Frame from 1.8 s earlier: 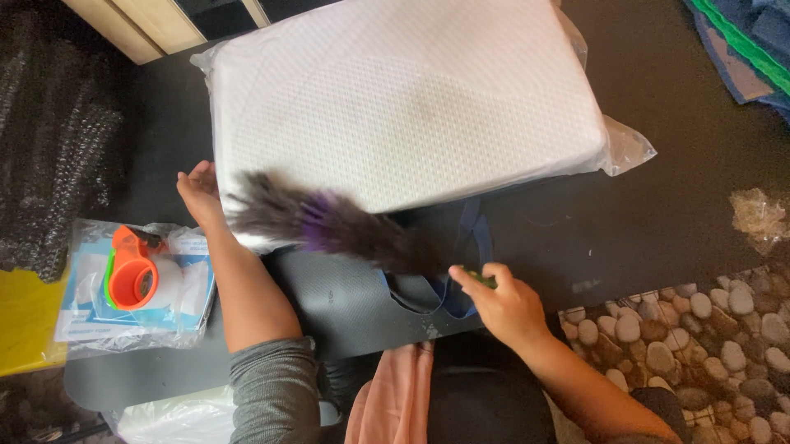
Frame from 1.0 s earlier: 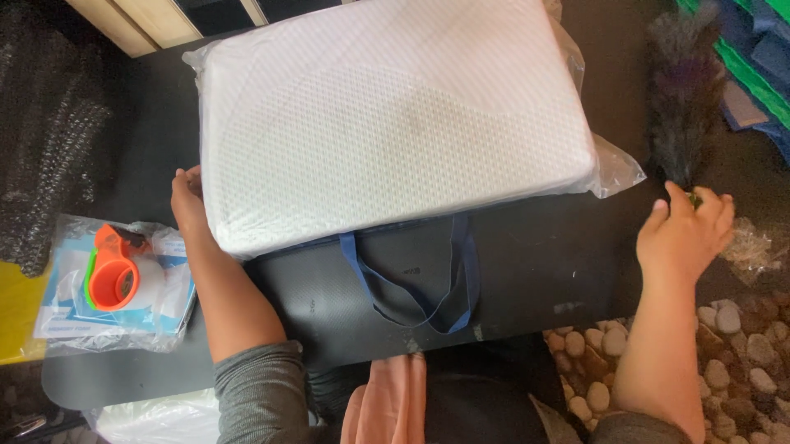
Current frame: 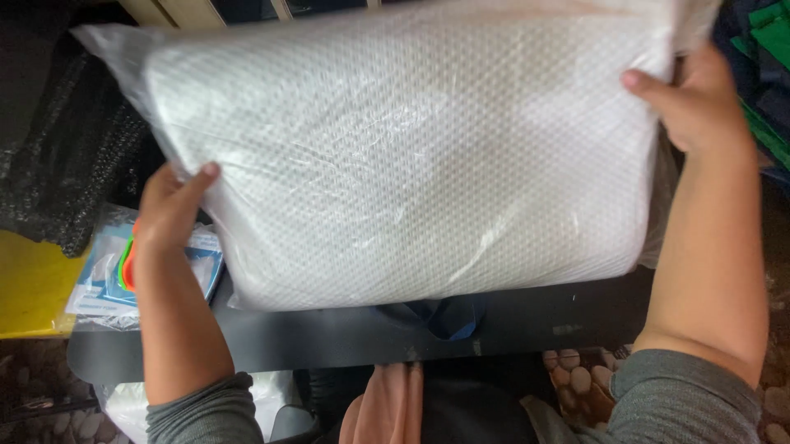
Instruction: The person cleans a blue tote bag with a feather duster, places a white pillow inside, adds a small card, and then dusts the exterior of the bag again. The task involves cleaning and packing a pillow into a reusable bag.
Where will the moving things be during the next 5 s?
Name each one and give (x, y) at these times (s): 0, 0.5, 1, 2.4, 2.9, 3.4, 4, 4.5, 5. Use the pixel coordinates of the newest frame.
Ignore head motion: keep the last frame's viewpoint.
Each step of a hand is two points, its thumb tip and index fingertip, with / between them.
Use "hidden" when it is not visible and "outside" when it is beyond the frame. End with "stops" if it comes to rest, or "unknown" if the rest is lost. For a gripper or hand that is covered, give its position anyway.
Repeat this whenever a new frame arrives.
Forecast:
white pillow in plastic wrap: (413, 154) (420, 176) (439, 180) (540, 189) (616, 248) (612, 236) (628, 276) (616, 266) (573, 175)
blue tote bag with clear panel: (438, 314) (438, 314) (438, 314) (336, 188) (367, 178) (367, 183) (351, 179) (364, 188) (359, 160)
left hand: (209, 166)/(209, 163) (243, 196)/(248, 203) (290, 228)/(292, 268) (476, 313)/(473, 300) (522, 244)/(519, 232) (496, 205)/(491, 197) (360, 133)/(393, 117) (452, 196)/(428, 164) (441, 286)/(429, 268)
right hand: (625, 79)/(652, 29) (617, 256)/(657, 217) (626, 222)/(629, 247) (563, 152)/(596, 171) (665, 295)/(708, 299) (579, 220)/(597, 239) (685, 358)/(735, 376) (577, 242)/(605, 261) (491, 132)/(506, 142)

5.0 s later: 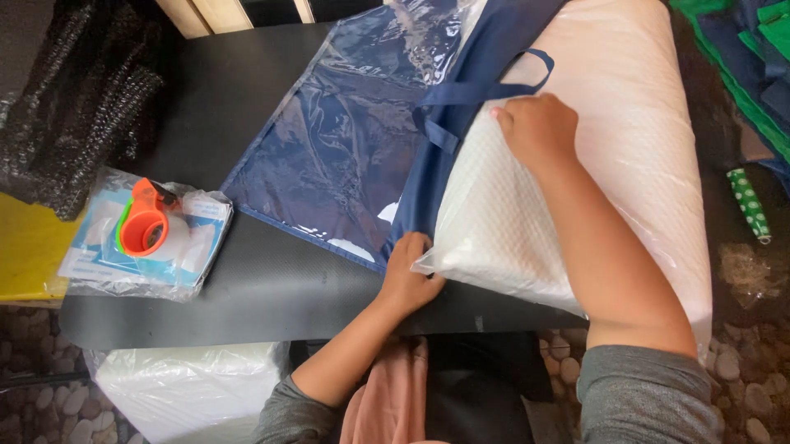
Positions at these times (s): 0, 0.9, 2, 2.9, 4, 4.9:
white pillow in plastic wrap: (580, 160) (570, 163) (563, 157) (526, 153) (449, 95) (382, 150)
blue tote bag with clear panel: (364, 136) (375, 126) (391, 122) (387, 111) (370, 100) (372, 125)
left hand: (442, 269)/(430, 250) (424, 273)/(420, 275) (452, 263)/(447, 272) (392, 248)/(389, 242) (404, 258)/(397, 260) (245, 241)/(239, 248)
right hand: (500, 112)/(515, 124) (430, 298)/(447, 253) (471, 301)/(453, 233) (581, 335)/(592, 323) (374, 215)/(387, 228) (534, 251)/(540, 235)

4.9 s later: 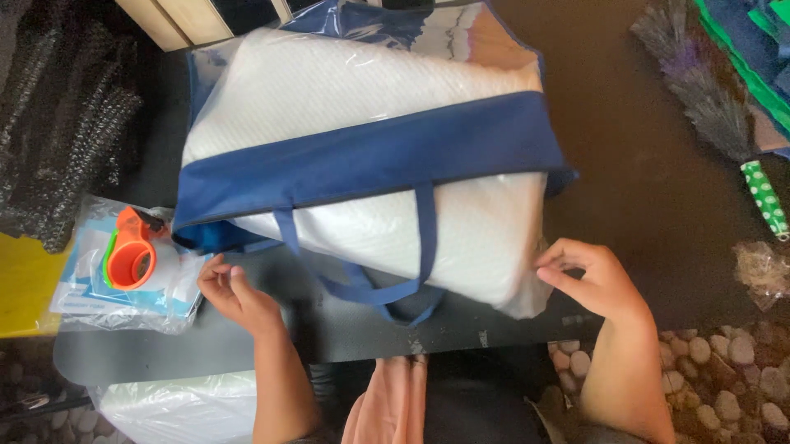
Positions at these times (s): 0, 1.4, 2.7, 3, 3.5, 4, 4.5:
white pillow in plastic wrap: (377, 160) (384, 105) (419, 108) stops
blue tote bag with clear panel: (364, 136) (390, 128) (416, 138) (425, 136) stops
blue and white product card: hidden hidden hidden hidden (197, 256) (210, 237) (140, 225)
product card with plain white back: hidden hidden hidden hidden hidden (215, 208) (200, 218)
left hand: (238, 271)/(232, 278) (552, 210)/(567, 185) (224, 283)/(220, 284) (210, 291)/(206, 273) (210, 283)/(209, 275) (185, 261)/(181, 268) (124, 261)/(143, 265)
right hand: (542, 263)/(547, 246) (604, 182)/(623, 184) (532, 188)/(509, 182) (556, 194)/(535, 180) (545, 205)/(528, 191) (512, 241)/(508, 240) (512, 247)/(509, 246)

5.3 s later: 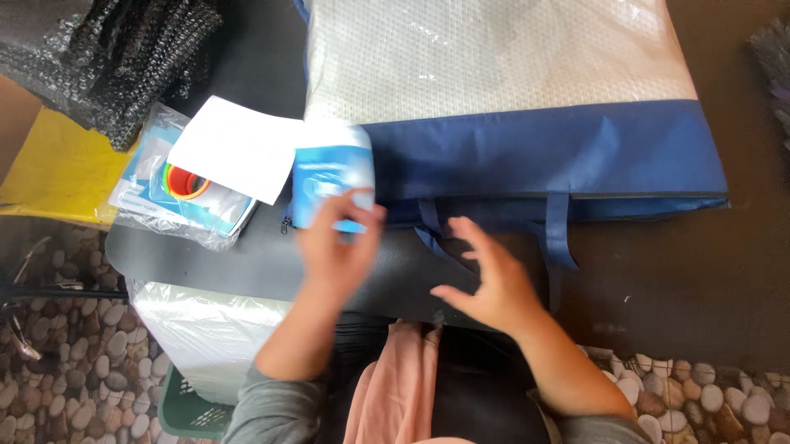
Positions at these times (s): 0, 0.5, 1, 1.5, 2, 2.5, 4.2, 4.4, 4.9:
blue and white product card: (333, 176) (649, 224) (679, 298) (619, 309) (472, 210) (525, 80) (476, 40) stops
left hand: (373, 207)/(364, 203) (452, 280)/(464, 253) (456, 270)/(475, 253) (423, 213)/(411, 216) (444, 320)/(433, 309) (433, 328)/(426, 322) (302, 194)/(304, 202) (307, 201)/(304, 200) (308, 199)/(317, 211)
right hand: (439, 284)/(464, 221) (670, 266)/(681, 250) (717, 320)/(710, 332) (655, 308)/(653, 306) (525, 182)/(527, 183) (539, 154)/(538, 148) (515, 122)/(507, 100) (370, 219)/(377, 207) (310, 228)/(331, 221)

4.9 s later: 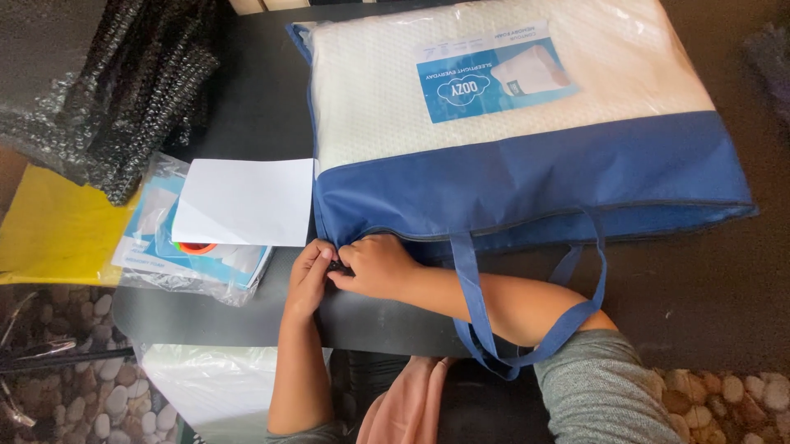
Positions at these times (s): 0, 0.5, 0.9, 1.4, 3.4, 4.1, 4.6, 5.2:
feather duster with green handle: (774, 80) (774, 80) (774, 80) (774, 80) outside (456, 171) (438, 93) (429, 116)
blue tote bag with clear panel: (518, 127) (515, 129) (514, 128) (512, 133) (500, 159) stops
left hand: (326, 246)/(336, 257) (320, 250)/(320, 247) (292, 244)/(283, 246) (286, 245)/(275, 252) (379, 204)/(352, 170) (379, 213)/(359, 218) (386, 215)/(365, 182) (385, 212)/(365, 179)
right hand: (331, 276)/(352, 267) (349, 269)/(359, 273) (441, 250)/(446, 256) (652, 241)/(654, 252) outside (591, 163)/(572, 148) (590, 123)/(577, 100) (579, 131)/(580, 105)

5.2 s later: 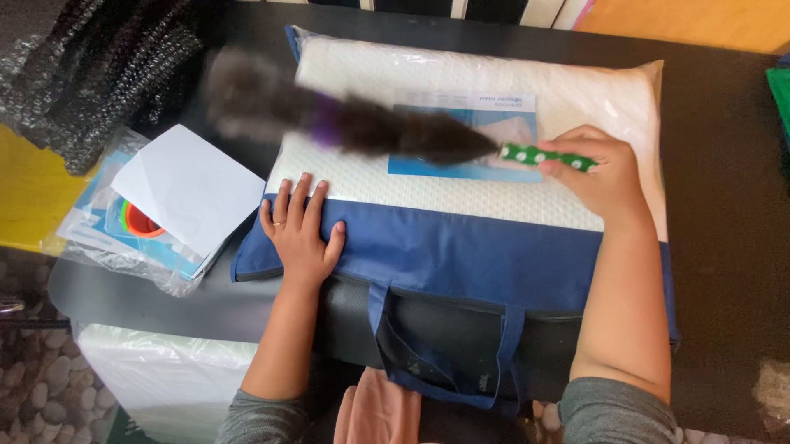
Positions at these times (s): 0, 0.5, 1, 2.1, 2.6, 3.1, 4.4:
feather duster with green handle: (389, 132) (471, 75) (592, 74) (543, 115) (616, 209) (674, 122) hidden
left hand: (340, 220)/(326, 184) (340, 221)/(325, 185) (337, 220)/(323, 184) (334, 219)/(320, 183) (336, 217)/(321, 181) (334, 216)/(320, 181) (297, 173)/(270, 148)
right hand: (538, 167)/(542, 142) (591, 149)/(595, 131) (682, 152)/(683, 138) (666, 162)/(670, 157) outside outside unknown

